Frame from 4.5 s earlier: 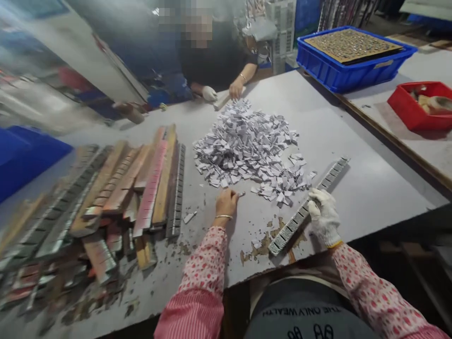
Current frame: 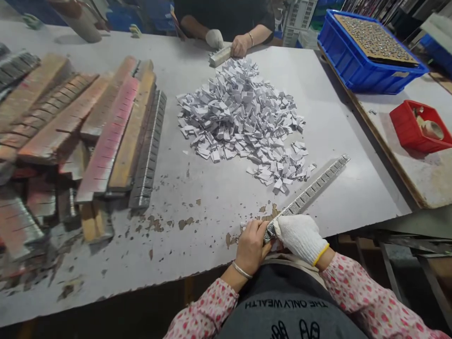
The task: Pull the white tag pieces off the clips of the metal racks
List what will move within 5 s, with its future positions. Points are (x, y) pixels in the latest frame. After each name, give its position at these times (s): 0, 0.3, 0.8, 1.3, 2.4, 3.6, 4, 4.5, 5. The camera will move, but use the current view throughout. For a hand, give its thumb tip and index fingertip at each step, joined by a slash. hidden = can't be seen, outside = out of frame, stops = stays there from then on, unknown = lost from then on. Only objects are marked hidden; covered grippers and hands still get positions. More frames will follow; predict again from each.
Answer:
long slotted metal rack: (305, 198) (304, 197) (307, 202) (307, 204) (304, 200) (316, 208) (316, 208) (306, 204) (301, 200)
small white tag piece: hidden hidden (261, 186) (282, 237) hidden hidden hidden hidden hidden
small white tag piece: hidden hidden hidden hidden hidden (288, 210) (293, 246) (300, 225) hidden
left hand: (271, 238)/(271, 225) (269, 226)/(269, 218) (268, 188)/(268, 188) (283, 240)/(276, 245) (273, 234)/(273, 219) (284, 207)/(283, 212) (295, 249)/(280, 258) (288, 241)/(281, 241) (277, 239)/(280, 217)
right hand: (281, 230)/(285, 230) (280, 228)/(283, 229) (293, 216)/(292, 223) (285, 236)/(289, 240) (289, 216)/(296, 223) unknown

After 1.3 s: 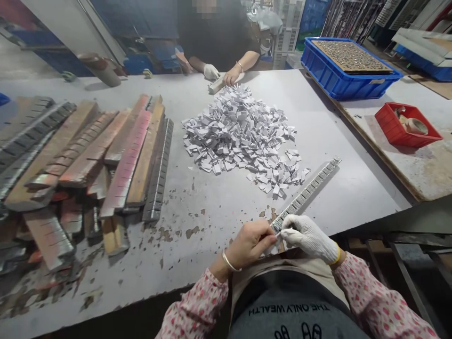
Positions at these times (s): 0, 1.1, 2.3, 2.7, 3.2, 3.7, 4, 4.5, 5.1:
small white tag piece: hidden hidden (283, 211) (287, 241) (296, 223) hidden hidden hidden hidden
small white tag piece: hidden hidden hidden hidden hidden hidden hidden (280, 198) (292, 241)
left hand: (278, 237)/(273, 243) (274, 237)/(273, 222) (279, 207)/(279, 213) (287, 242)/(277, 253) (285, 240)/(280, 241) (277, 241)/(278, 219) (268, 208)/(274, 200) (279, 199)/(278, 202) (293, 233)/(286, 240)
right hand: (280, 233)/(285, 238) (286, 217)/(295, 224) unknown

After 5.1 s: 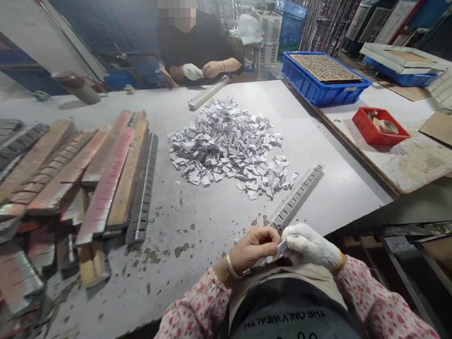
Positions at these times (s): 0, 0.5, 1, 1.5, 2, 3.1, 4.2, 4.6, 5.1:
long slotted metal rack: (285, 213) (285, 213) (283, 211) (280, 213) hidden (279, 215) (277, 216) (272, 227) (276, 221)
small white tag piece: (282, 248) (278, 238) hidden hidden hidden hidden hidden hidden hidden
small white tag piece: hidden hidden hidden hidden (264, 204) (277, 234) hidden hidden hidden
left hand: (281, 240)/(276, 247) (276, 238)/(275, 249) (275, 248)/(278, 228) (267, 231)/(269, 220) (260, 203)/(261, 209) (276, 235)/(270, 246) (273, 241)/(275, 224) (252, 193)/(251, 195) (274, 226)/(270, 234)
right hand: (284, 236)/(289, 249) (283, 234)/(287, 249) (284, 213)/(292, 219) (287, 221)/(288, 223) unknown

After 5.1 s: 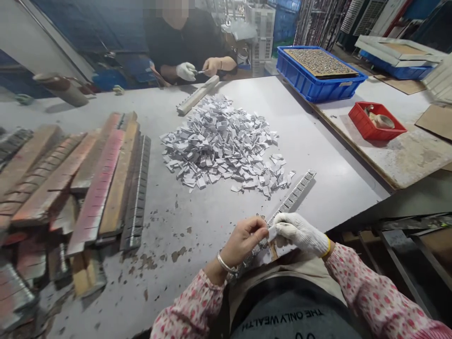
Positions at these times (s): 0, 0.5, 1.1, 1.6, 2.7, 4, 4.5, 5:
long slotted metal rack: (274, 224) (274, 224) (272, 225) (269, 229) (275, 213) (279, 232) (274, 220) (269, 211)
left hand: (271, 228)/(267, 237) (271, 232)/(271, 240) (270, 247)/(273, 227) (241, 204)/(244, 197) (266, 229)/(267, 231) (262, 195)/(270, 193) (264, 192)/(261, 193) (259, 194)/(262, 194)
right hand: (274, 228)/(276, 237) (278, 224)/(279, 238) (278, 217)/(285, 221) (279, 223)/(282, 224) (272, 224)/(276, 234) (282, 217)/(284, 222) unknown

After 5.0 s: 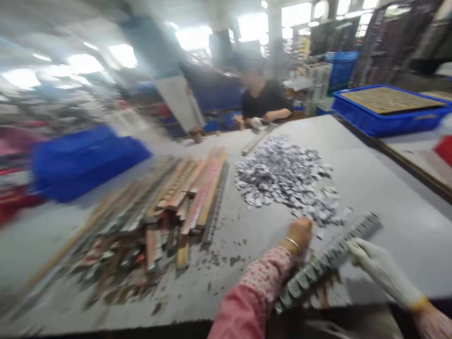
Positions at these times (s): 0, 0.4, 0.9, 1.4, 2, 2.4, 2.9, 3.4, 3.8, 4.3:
long slotted metal rack: (331, 258) (322, 267) (326, 273) (326, 273) (330, 270) (331, 269) (326, 272) (321, 280) (321, 278) (324, 272)
small white tag piece: hidden hidden (318, 253) (336, 284) hidden hidden hidden hidden hidden hidden
left hand: (315, 232)/(318, 233) (308, 224)/(308, 220) (314, 249)/(315, 251) (330, 287)/(319, 299) (335, 293)/(336, 279) (328, 299)/(332, 267) (324, 270)/(326, 256) (316, 239)/(317, 247) (330, 279)/(325, 289) (334, 285)/(329, 301)
right hand: (343, 241)/(344, 251) (344, 254)/(349, 269) (330, 258)/(325, 253) (339, 277)/(341, 304) (353, 263)/(355, 282) (348, 250)/(362, 263) (352, 257)/(355, 262) (342, 249)/(349, 266) (333, 280)/(334, 297) (346, 276)/(350, 305)

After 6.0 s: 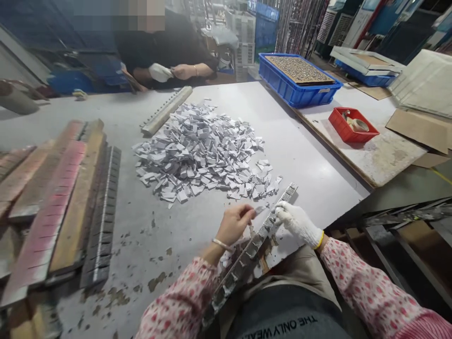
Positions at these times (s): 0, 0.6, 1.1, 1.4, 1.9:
long slotted metal rack: (256, 245) (263, 245) (266, 235) (265, 234) (256, 243)
left hand: (254, 208)/(254, 215) (271, 237)/(271, 240) (270, 242)/(269, 231) (267, 247)/(270, 229) (249, 196)/(249, 191)
right hand: (276, 210)/(276, 217) (278, 233)/(279, 244) (282, 205)/(284, 216) (278, 209)/(284, 216) (275, 211)/(281, 217)

